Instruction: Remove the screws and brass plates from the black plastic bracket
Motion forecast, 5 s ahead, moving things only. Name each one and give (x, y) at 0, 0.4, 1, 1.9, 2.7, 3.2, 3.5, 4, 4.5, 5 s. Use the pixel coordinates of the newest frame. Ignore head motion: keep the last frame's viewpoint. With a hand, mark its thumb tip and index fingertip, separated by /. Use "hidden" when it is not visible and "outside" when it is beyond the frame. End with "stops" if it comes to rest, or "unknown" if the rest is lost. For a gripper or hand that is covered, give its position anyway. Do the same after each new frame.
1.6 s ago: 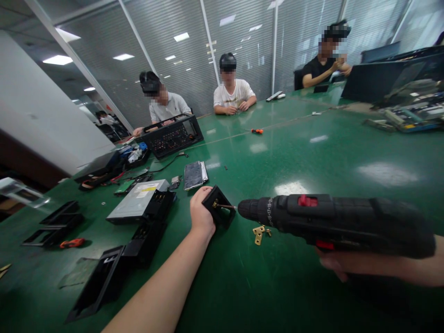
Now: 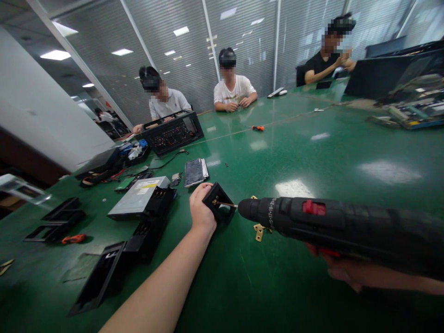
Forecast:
black cordless drill: hidden hidden (339, 199) (343, 205) (375, 176) (355, 200) (371, 201) (394, 203) (369, 203) (371, 200)
black plastic bracket: (220, 203) (221, 203) (222, 206) (213, 216) hidden hidden hidden (109, 211) stops
black plastic bracket: (160, 203) (160, 203) (160, 203) (160, 203) (160, 203) (160, 203) (160, 197) (166, 197) (182, 203) (198, 209)
small brass plate: (215, 200) (216, 199) hidden hidden (200, 216) (200, 216) (200, 216) (200, 216) (200, 216) hidden
left hand: (210, 184)/(210, 188) (213, 185)/(212, 189) (213, 183)/(214, 194) (200, 191)/(206, 201) (138, 174)/(120, 178) (162, 181)/(148, 189) (165, 191)/(151, 193) (144, 190)/(171, 181) unknown

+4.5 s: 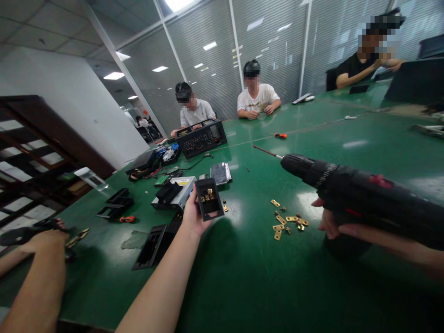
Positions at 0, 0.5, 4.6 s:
black cordless drill: (361, 199) (367, 197) (312, 193)
black plastic bracket: (211, 196) (222, 202) (233, 198)
right hand: (334, 229)/(329, 223) (335, 228)/(327, 219) (311, 221)/(307, 215)

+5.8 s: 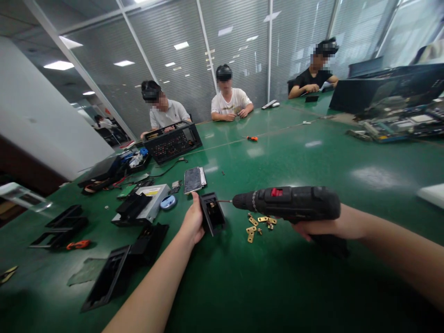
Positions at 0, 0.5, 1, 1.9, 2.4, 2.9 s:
black cordless drill: (295, 205) (283, 197) (277, 207) stops
left hand: (197, 188)/(213, 198) (216, 201)/(214, 206) (207, 198)/(206, 198) (203, 246)/(190, 189) (249, 263)/(260, 227) (257, 254)/(248, 206)
right hand: (294, 230)/(285, 226) (304, 204)/(290, 195) (295, 208)/(285, 192) (271, 188)/(225, 208) (264, 199)/(234, 227) (247, 248)/(208, 253)

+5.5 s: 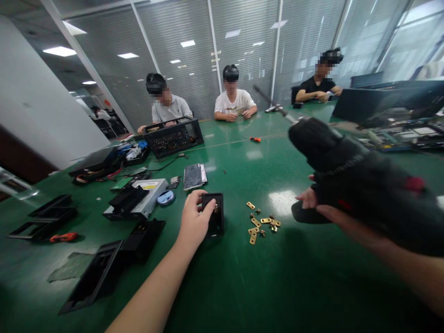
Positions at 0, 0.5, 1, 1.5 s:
black cordless drill: (361, 180) (341, 168) (338, 171) (326, 174)
left hand: (216, 201)/(209, 197) (221, 203)/(218, 197) (227, 209)/(223, 205) (220, 206)/(223, 204)
right hand: (313, 210)/(309, 197) (347, 189)/(305, 175) (318, 187)/(308, 189) (308, 197)/(293, 180)

